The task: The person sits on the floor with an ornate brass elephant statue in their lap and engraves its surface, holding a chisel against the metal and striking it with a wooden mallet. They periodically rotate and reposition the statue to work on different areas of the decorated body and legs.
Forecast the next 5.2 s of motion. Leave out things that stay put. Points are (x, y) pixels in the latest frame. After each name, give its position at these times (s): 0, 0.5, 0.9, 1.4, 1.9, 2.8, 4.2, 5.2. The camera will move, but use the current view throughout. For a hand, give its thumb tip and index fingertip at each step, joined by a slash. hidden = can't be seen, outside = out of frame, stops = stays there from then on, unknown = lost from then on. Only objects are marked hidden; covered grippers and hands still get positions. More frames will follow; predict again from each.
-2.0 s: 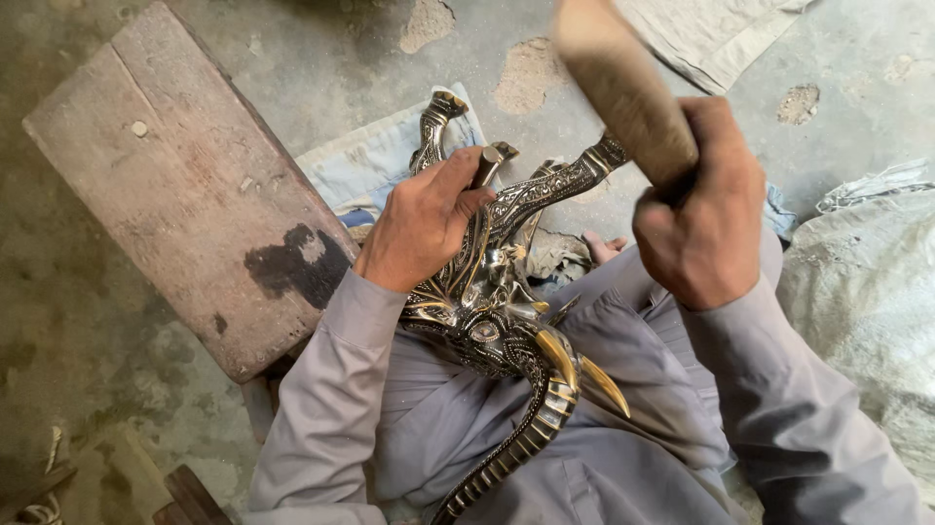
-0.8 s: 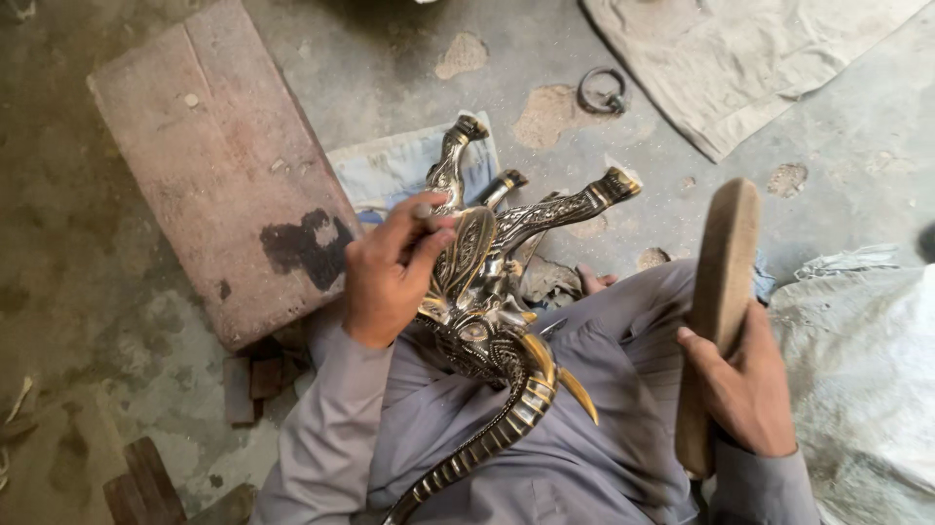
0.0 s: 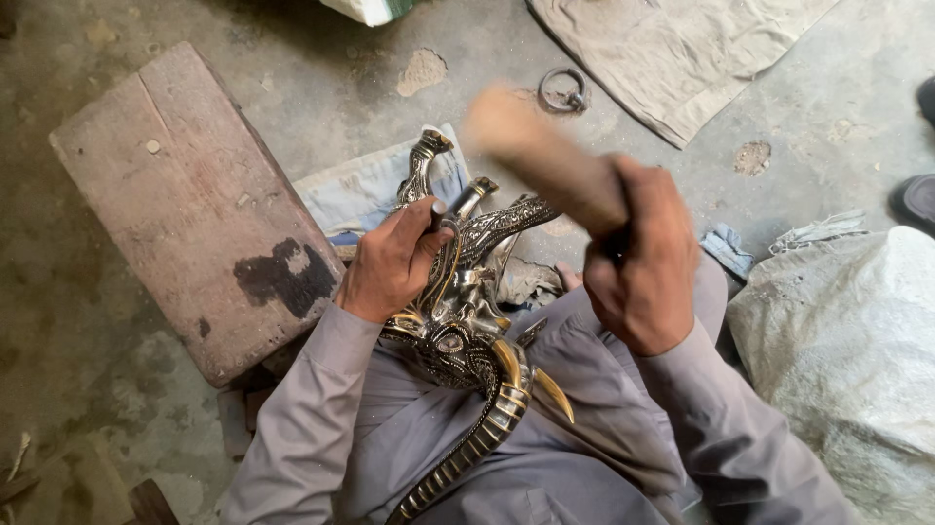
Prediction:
wooden mallet: (592, 197) (572, 196) (570, 209) (565, 182) (588, 224) hidden (752, 222) (516, 155)
small metal chisel: (437, 219) (434, 216) (436, 214) (439, 214) (437, 220) (304, 356) (409, 195) (394, 203)
left hand: (447, 232)/(437, 198) (444, 229)/(435, 195) (443, 230)/(433, 204) (444, 232)/(437, 198) (444, 230)/(439, 196) (326, 353)/(306, 344) (420, 216)/(407, 183) (410, 218)/(388, 191)
right hand: (614, 233)/(612, 156) (599, 238)/(587, 164) (591, 236)/(567, 176) (585, 229)/(579, 159) (605, 228)/(578, 181) (725, 365)/(730, 354) (688, 285)/(715, 241) (548, 170)/(520, 128)

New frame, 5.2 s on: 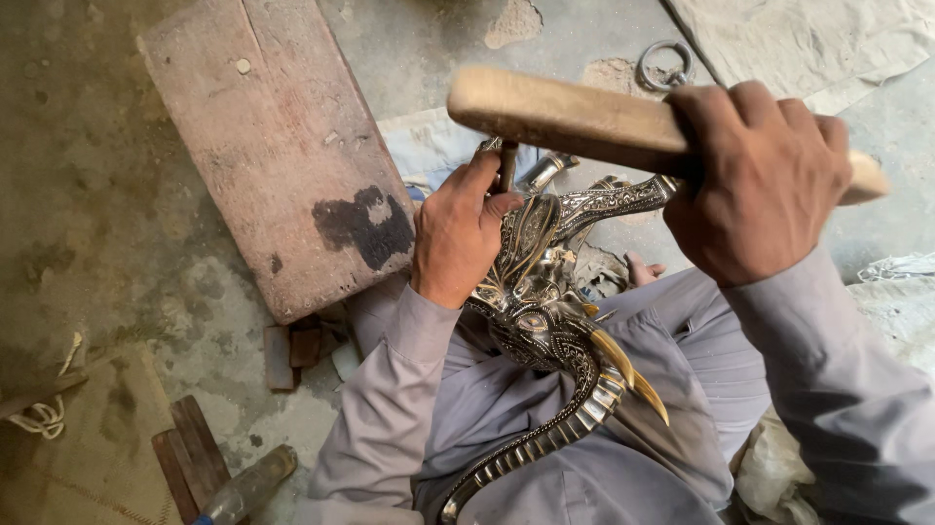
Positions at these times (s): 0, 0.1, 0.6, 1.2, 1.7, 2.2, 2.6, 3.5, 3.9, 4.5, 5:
wooden mallet: (665, 139) (650, 117) (638, 120) (629, 144) (618, 132) (636, 158) (606, 131) (597, 148) (680, 195) (736, 178) (723, 158)
small metal chisel: (507, 169) (507, 168) (499, 178) (496, 180) (495, 192) (491, 200) (488, 207) (478, 204) (485, 205) (534, 174) (541, 165)
left hand: (522, 188)/(501, 154) (521, 188)/(503, 149) (517, 196)/(494, 163) (515, 200)/(490, 176) (516, 211)/(493, 186) (513, 213)/(488, 203) (511, 222)/(489, 210) (506, 217)/(483, 204) (509, 212)/(485, 205) (543, 195)/(535, 154) (550, 186)/(540, 150)
right hand: (696, 160)/(681, 109) (682, 165)/(674, 105) (675, 171)/(658, 102) (658, 169)/(649, 115) (653, 160)/(652, 117) (648, 167)/(652, 133) (643, 176)/(640, 133) (635, 194)/(647, 149) (680, 186)/(675, 169) (756, 224)/(767, 159) (745, 203)/(752, 150)

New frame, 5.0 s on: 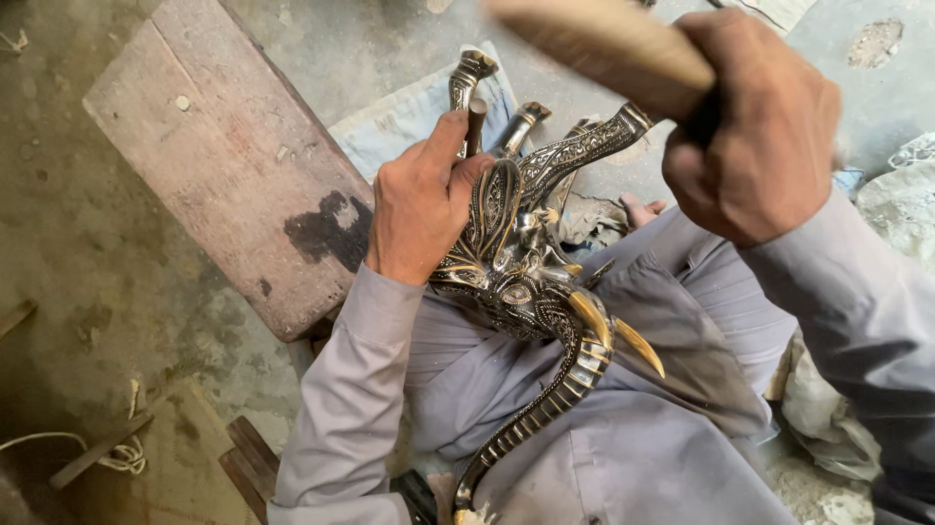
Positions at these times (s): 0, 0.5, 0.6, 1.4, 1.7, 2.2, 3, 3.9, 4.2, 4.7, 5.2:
wooden mallet: (665, 76) (689, 97) (662, 81) (878, 300) (852, 257) (642, 143) (600, 127) (608, 167) (634, 182) (616, 172) (603, 155)
small metal chisel: (475, 131) (479, 128) (479, 129) (343, 212) (396, 196) (426, 202) (430, 198) (431, 200) (428, 208) (438, 213) (436, 213)
left hand: (490, 151)/(469, 116) (488, 153)/(465, 119) (488, 156)/(472, 112) (376, 217)/(352, 202) (423, 208)/(389, 163) (448, 214)/(432, 187) (450, 213)/(438, 186) (446, 214)/(434, 179) (447, 218)/(433, 192) (458, 221)/(440, 203) (455, 219)/(438, 195)
right hand: (703, 120)/(692, 58) (688, 121)/(680, 66) (696, 125)/(687, 73) (817, 324)/(845, 294) (804, 289)/(853, 255) (655, 166)/(644, 104) (610, 158)/(588, 102) (606, 196)/(610, 135) (663, 206)/(634, 145) (623, 187)/(603, 124) (618, 196)/(603, 122)

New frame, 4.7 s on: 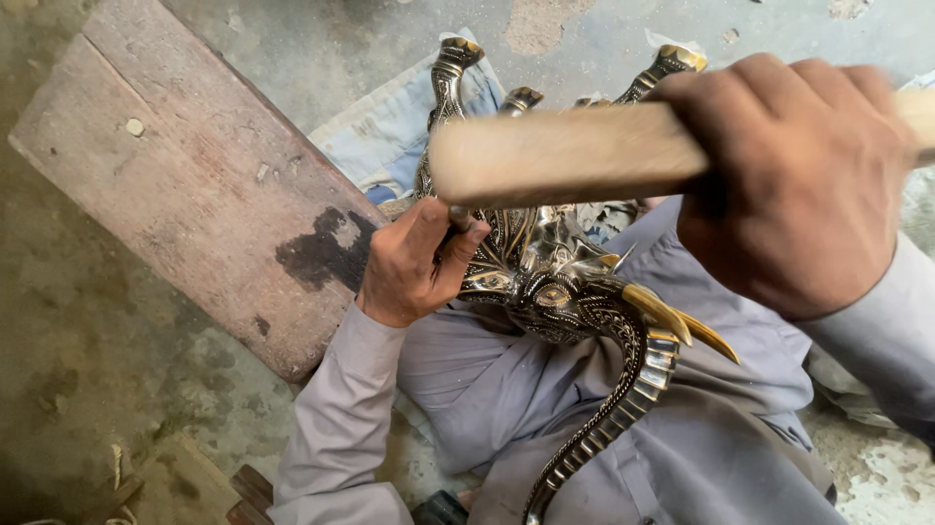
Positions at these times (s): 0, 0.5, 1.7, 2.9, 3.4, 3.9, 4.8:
wooden mallet: (687, 146) (669, 129) (718, 213) (704, 20) (611, 25) (655, 73) (849, 253)
small metal chisel: (463, 219) (463, 219) (387, 222) (429, 170) (429, 164) (431, 177) (372, 252)
left hand: (485, 225)/(465, 207) (484, 223)/(465, 199) (429, 219)/(415, 199) (459, 176)/(436, 161) (460, 176)/(442, 150) (459, 181)/(445, 175) (413, 253)/(394, 242)
right hand: (692, 163)/(670, 91) (687, 174)/(671, 89) (735, 236)/(723, 169) (643, 25)/outside (651, 88)/outside (675, 87)/(638, 43) (814, 279)/(858, 243)

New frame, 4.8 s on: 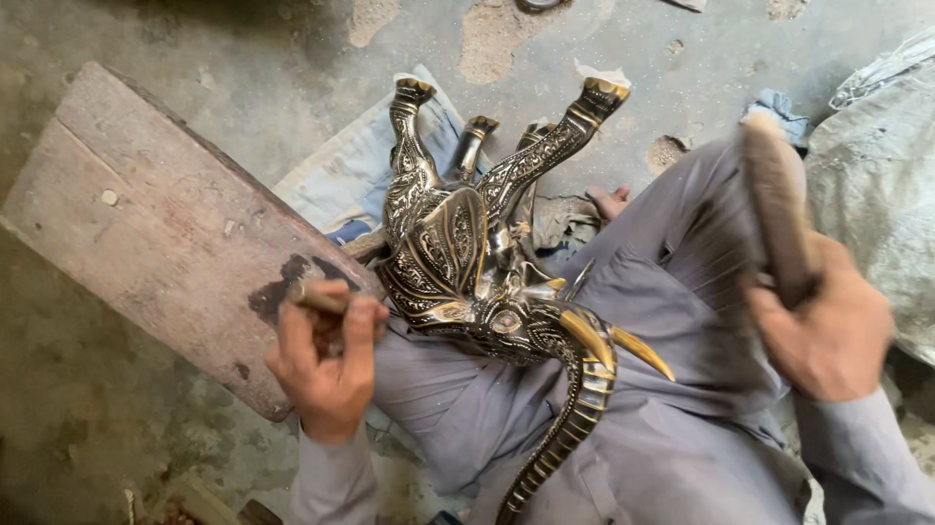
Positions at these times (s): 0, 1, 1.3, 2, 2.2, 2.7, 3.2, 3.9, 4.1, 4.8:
wooden mallet: (789, 255) hidden hidden hidden hidden (921, 272) (791, 142) (687, 210) (726, 227) (733, 206)
small metal chisel: (321, 300) (456, 206) (638, 284) (653, 268) (658, 266) (453, 272) (500, 257) (505, 257) (505, 258) (506, 265)
ornate brass elephant statue: (489, 270) (491, 178) (522, 197) (519, 202) (522, 202) (494, 181) stops
left hand: (360, 298)/(343, 288) (528, 232)/(498, 242) (707, 285)/(657, 288) (718, 287)/(665, 285) (723, 290)/(671, 279) (479, 270)/(464, 263) (525, 249)/(495, 241) (521, 252)/(498, 245) (519, 260)/(498, 248) (520, 253)/(496, 237)
right hand: (759, 282)/(797, 245) (630, 336)/(607, 325) (698, 311)/(668, 338) (732, 288)/(756, 267) (722, 284)/(745, 261) (889, 254)/(916, 258) (832, 149)/(821, 90) (725, 213)/(685, 154) (693, 216)/(656, 182) (699, 200)/(669, 172)

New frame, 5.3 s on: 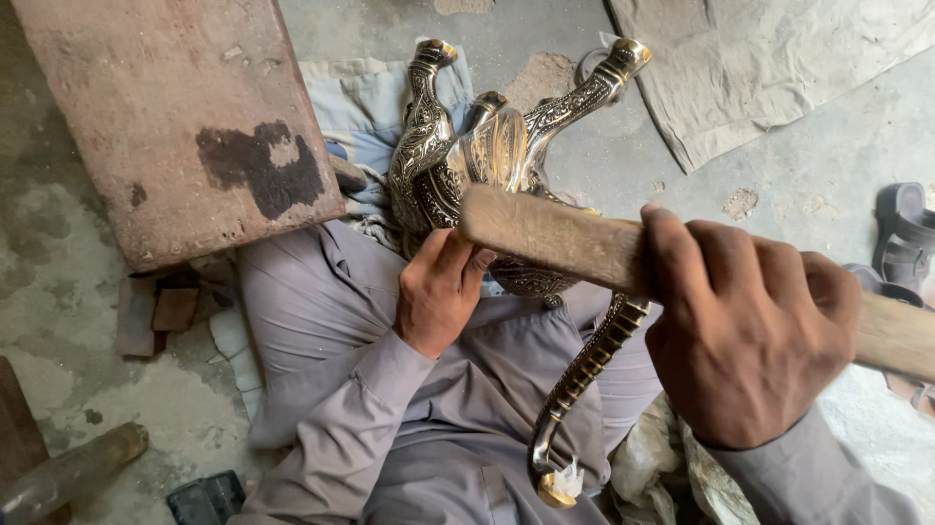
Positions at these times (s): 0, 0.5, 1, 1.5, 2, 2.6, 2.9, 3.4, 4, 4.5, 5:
wooden mallet: (694, 273) (692, 265) (680, 258) (668, 250) (666, 244) (646, 237) (645, 238) (631, 236) (591, 239) (604, 234) (581, 224)
left hand: (486, 248)/(476, 224) (486, 247)/(475, 225) (480, 249)/(470, 223) (475, 249)/(464, 222) (473, 250)/(463, 225) (473, 246)/(459, 221) (465, 251)/(455, 229) (469, 253)/(455, 226) (465, 257)/(450, 244) (460, 255)/(448, 238) (457, 256)/(439, 245)
right hand: (677, 259)/(666, 222) (665, 250)/(667, 217) (663, 245)/(666, 217) (648, 234)/(652, 201) (658, 237)/(657, 205) (661, 246)/(657, 191) (667, 228)/(649, 187) (616, 221)/(619, 197) (616, 221)/(594, 174) (575, 217)/(575, 181) (567, 211)/(553, 177)

